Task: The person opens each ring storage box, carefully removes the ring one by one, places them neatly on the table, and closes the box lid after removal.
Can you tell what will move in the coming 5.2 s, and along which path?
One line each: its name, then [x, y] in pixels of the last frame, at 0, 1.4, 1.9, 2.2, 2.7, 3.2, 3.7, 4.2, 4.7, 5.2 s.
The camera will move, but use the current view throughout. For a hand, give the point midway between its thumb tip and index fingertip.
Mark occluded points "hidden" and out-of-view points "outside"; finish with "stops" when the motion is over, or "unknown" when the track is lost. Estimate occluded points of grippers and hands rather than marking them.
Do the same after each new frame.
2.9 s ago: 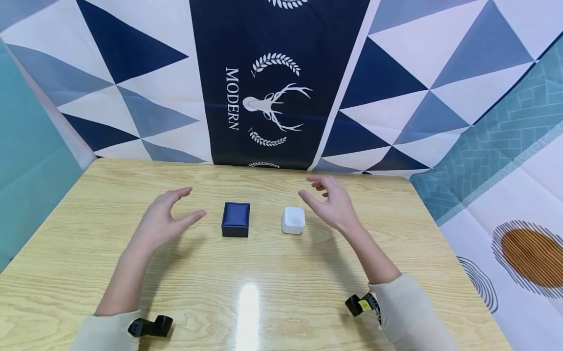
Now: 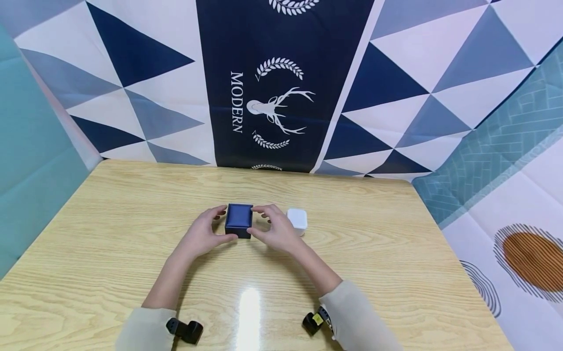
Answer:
right hand: [259, 220] [253, 222] [252, 221] [250, 219] [250, 217] [250, 215] [251, 213] [252, 212] stops

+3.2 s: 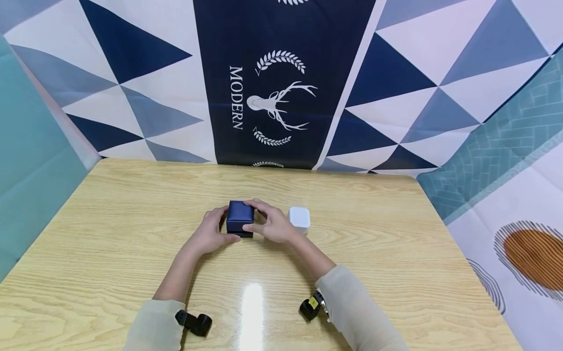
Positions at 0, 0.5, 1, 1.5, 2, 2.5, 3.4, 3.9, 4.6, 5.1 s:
right hand: [251, 215] [252, 213] [253, 211] [253, 210] [254, 208] [255, 206] stops

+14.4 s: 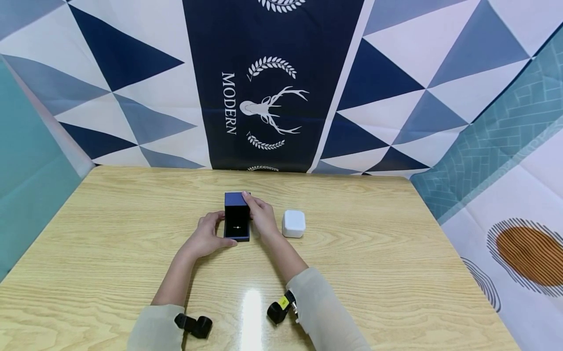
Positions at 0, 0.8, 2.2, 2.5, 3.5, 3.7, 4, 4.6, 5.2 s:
right hand: [253, 194] [255, 198] [252, 227] [250, 229] stops

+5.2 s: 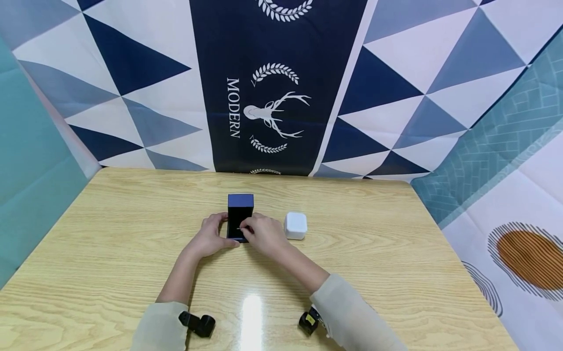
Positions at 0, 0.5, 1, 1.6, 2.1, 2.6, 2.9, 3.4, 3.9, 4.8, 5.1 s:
small gold ring: [239, 229] [239, 231] [238, 233] [236, 238] [233, 243] [231, 247] [230, 249] [228, 253] [226, 256] stops
right hand: [250, 229] [250, 231] [249, 235] [247, 238] [246, 246] [245, 250] [244, 252] [241, 255] [238, 259] stops

